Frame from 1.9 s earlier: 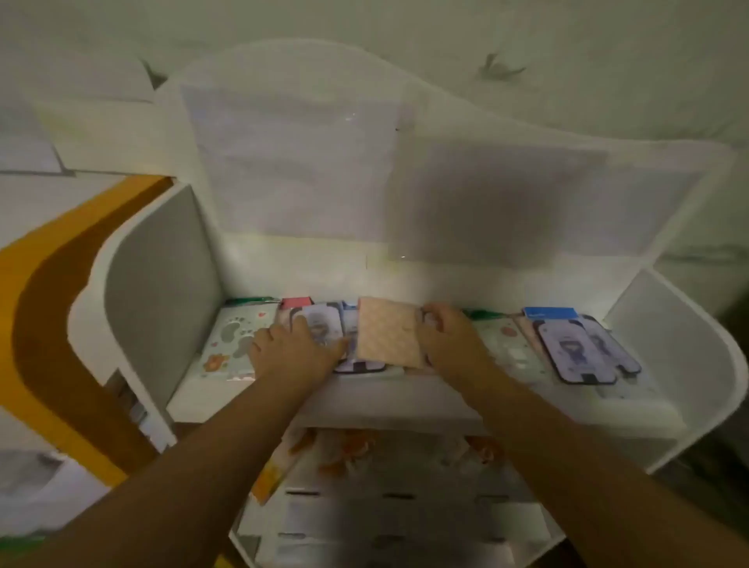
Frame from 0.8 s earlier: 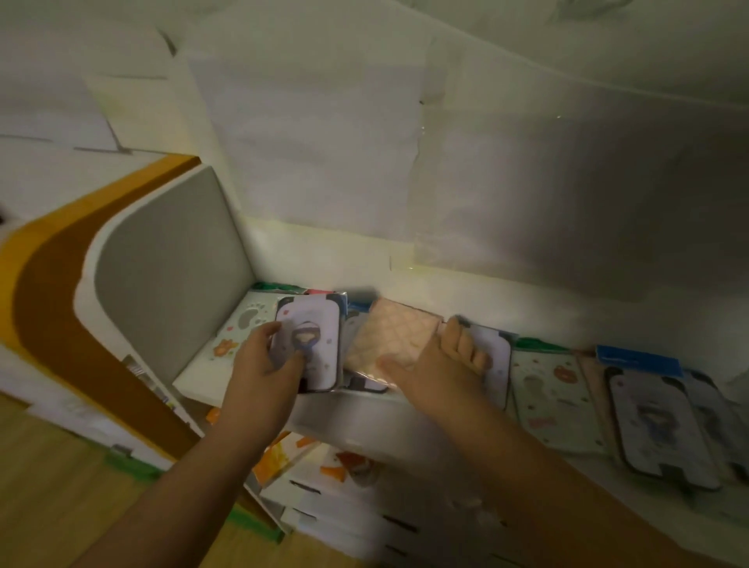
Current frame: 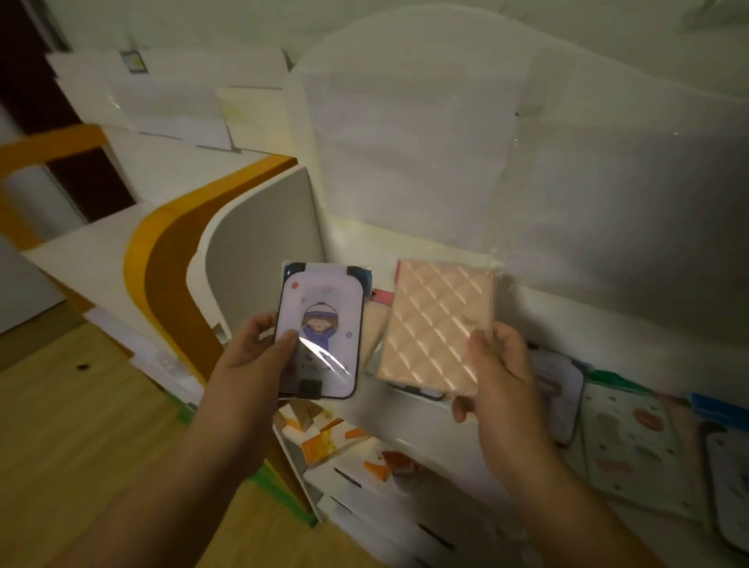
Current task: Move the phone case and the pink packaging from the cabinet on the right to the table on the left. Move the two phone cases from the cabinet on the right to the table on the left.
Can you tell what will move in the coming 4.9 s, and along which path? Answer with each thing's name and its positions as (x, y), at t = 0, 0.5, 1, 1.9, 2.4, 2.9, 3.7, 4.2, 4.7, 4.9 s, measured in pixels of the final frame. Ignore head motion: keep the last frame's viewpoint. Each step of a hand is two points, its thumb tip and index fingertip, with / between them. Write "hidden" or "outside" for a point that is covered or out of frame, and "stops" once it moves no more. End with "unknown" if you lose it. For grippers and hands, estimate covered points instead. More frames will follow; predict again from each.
purple cartoon phone case: (321, 331) (90, 378) outside outside (32, 235) (95, 223) (117, 230) (104, 224) stops
pink quilted package: (438, 327) (219, 346) outside (22, 287) (108, 239) (148, 237) (137, 240) (128, 234) stops
left hand: (291, 332)/(298, 318) (38, 386)/(49, 359) outside outside (7, 231)/(15, 223) (78, 213)/(90, 212) (100, 225)/(107, 224) (98, 228)/(114, 209) (58, 218)/(78, 186) (18, 243)/(43, 204)
right hand: (478, 334)/(472, 320) (252, 352)/(241, 336) outside (30, 291)/(37, 282) (115, 241)/(124, 235) (153, 240)/(169, 240) (142, 246)/(157, 249) (114, 240)/(132, 232) (69, 242)/(91, 229) (14, 276)/(39, 258)

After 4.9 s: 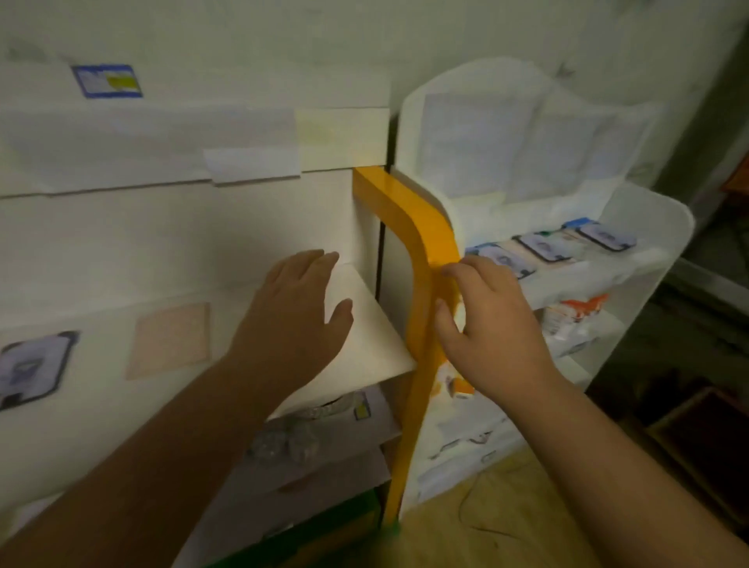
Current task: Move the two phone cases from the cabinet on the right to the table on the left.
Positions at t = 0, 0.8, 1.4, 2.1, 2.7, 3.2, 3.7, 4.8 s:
purple cartoon phone case with blue header: (506, 260) (506, 260) (506, 260) (506, 260) (506, 260) (509, 264) (505, 266) (522, 223)
purple cartoon phone case: (544, 246) (544, 246) (544, 246) (544, 246) (549, 250) (558, 235) (564, 236) (546, 218)
left hand: (349, 302)/(334, 251) (602, 306)/(579, 265) (567, 265)/(550, 240) (557, 246)/(537, 226) (554, 252)/(525, 238) (555, 264)/(510, 243) (527, 252)/(501, 245) (544, 223)/(540, 215)
right hand: (442, 303)/(445, 275) (658, 327)/(656, 295) (617, 272)/(616, 251) (559, 252)/(568, 248) (565, 245)/(564, 238) (584, 226)/(578, 224) (591, 230)/(585, 225) (583, 220)/(579, 203)

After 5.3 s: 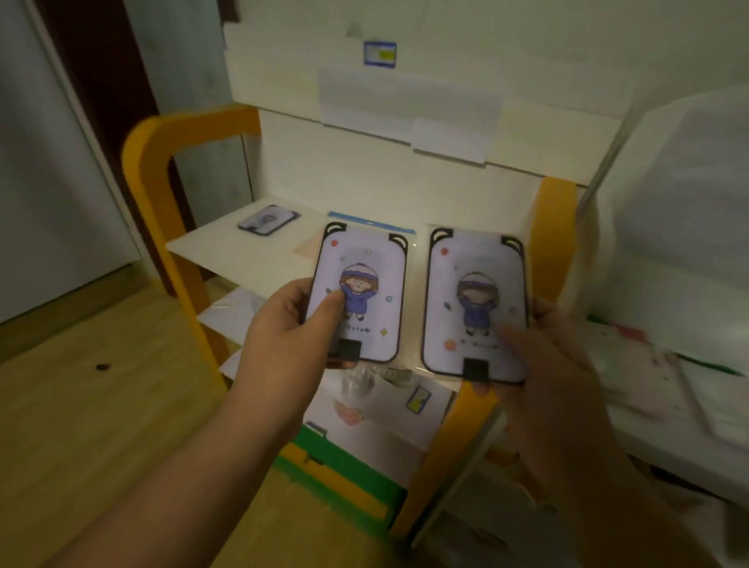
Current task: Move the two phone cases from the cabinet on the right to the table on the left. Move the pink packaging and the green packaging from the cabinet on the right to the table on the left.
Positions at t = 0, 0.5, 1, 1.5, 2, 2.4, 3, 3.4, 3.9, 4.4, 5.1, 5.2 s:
purple cartoon phone case with blue header: (358, 292) (249, 268) (248, 204) (238, 191) (252, 208) (258, 219) (247, 212) hidden hidden hidden hidden hidden
purple cartoon phone case: (476, 305) (339, 266) (306, 202) (289, 200) (274, 197) (261, 187) (251, 195) (242, 197) (229, 191) (229, 191) hidden hidden
left hand: (338, 292)/(350, 288) (224, 261)/(230, 255) (228, 197)/(228, 184) (224, 190)/(228, 177) (237, 199)/(248, 199) (243, 213)/(246, 214) (228, 206)/(238, 201) (229, 204)/(241, 198) (234, 194)/(246, 192) (270, 181)/(286, 170) (393, 275)/(418, 244) (420, 308)/(447, 277)
right hand: (497, 328)/(489, 295) (369, 284)/(362, 264) (328, 224)/(324, 208) (313, 220)/(314, 208) (297, 217)/(302, 209) (288, 209)/(291, 200) (269, 209)/(275, 209) (257, 212)/(263, 225) (264, 197)/(284, 199) (309, 201)/(333, 186) (446, 338)/(489, 315) (484, 388)/(535, 362)

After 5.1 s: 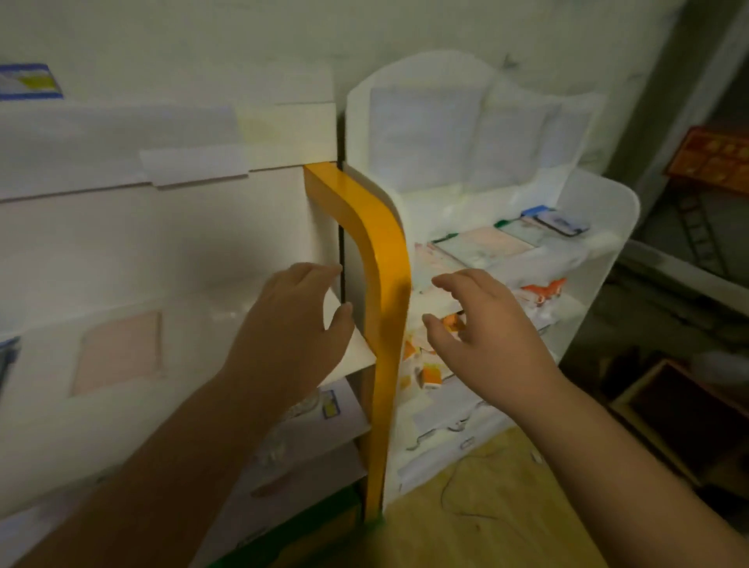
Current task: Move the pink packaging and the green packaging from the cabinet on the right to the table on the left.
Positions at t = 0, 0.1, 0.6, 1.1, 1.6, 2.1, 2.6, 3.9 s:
pink quilted package with pink header: (431, 260) (431, 260) (431, 260) (431, 260) (431, 260) (431, 260) (431, 267) (435, 275)
green footprint package with white bear: (461, 249) (461, 249) (461, 249) (461, 249) (461, 249) (461, 249) (472, 254) (490, 238)
left hand: (349, 302)/(340, 265) (400, 309)/(391, 274) (548, 313)/(534, 266) (527, 250)/(509, 218) (500, 245)/(475, 226) (478, 241)/(457, 224) (480, 250)/(457, 232) (475, 290)/(475, 254)
right hand: (425, 316)/(432, 280) (474, 325)/(480, 287) (580, 342)/(577, 306) (558, 258)/(556, 234) (510, 249)/(508, 232) (472, 257)/(482, 240) (484, 244)/(482, 242) (510, 225)/(503, 225)

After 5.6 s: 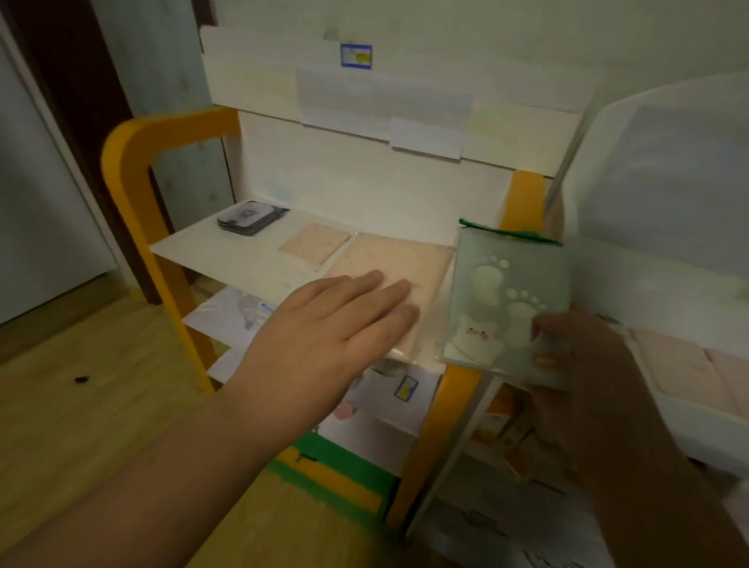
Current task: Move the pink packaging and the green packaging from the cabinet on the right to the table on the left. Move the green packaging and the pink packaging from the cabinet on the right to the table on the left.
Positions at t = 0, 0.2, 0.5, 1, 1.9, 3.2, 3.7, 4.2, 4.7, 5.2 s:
pink quilted package with pink header: hidden (320, 301) (294, 282) (292, 229) (310, 239) (304, 238) (304, 238) (304, 238) (304, 238) hidden
green footprint package with white bear: hidden (426, 309) (385, 296) (366, 242) (355, 241) (405, 281) (396, 276) stops

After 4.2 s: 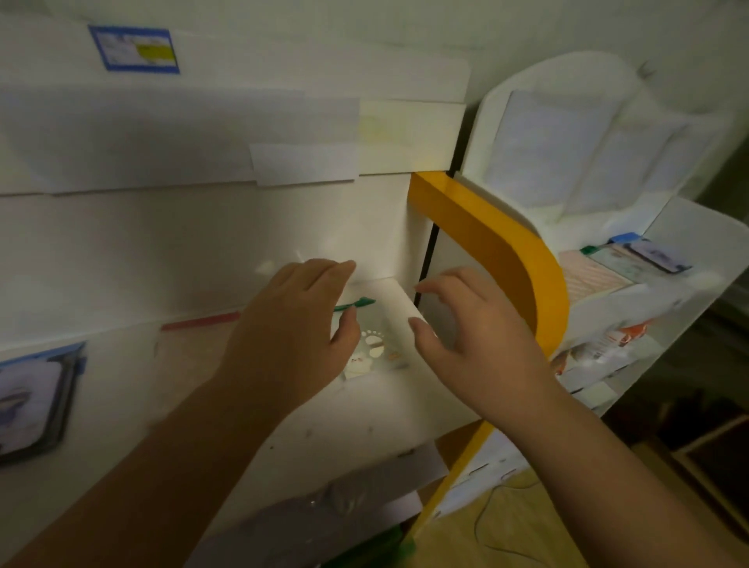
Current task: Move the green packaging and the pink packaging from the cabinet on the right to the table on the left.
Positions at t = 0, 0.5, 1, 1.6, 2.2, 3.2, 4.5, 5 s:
pink quilted package: (549, 279) (549, 279) (549, 279) (549, 279) (549, 279) (558, 270) (587, 264) (636, 246)
green footprint package with heart: hidden hidden hidden (478, 299) (478, 299) (478, 299) (526, 297) (572, 275)
left hand: (349, 318)/(342, 272) (608, 329)/(583, 279) outside/(738, 320) (654, 306)/(644, 275) (599, 281)/(584, 260) (575, 277)/(538, 260) (574, 278)/(546, 264) (631, 259)/(620, 255)
right hand: (412, 317)/(416, 285) (634, 334)/(628, 307) outside (698, 322)/(684, 300) (587, 293)/(589, 287) (585, 262)/(574, 262) (623, 253)/(609, 250) (677, 238)/(665, 229)

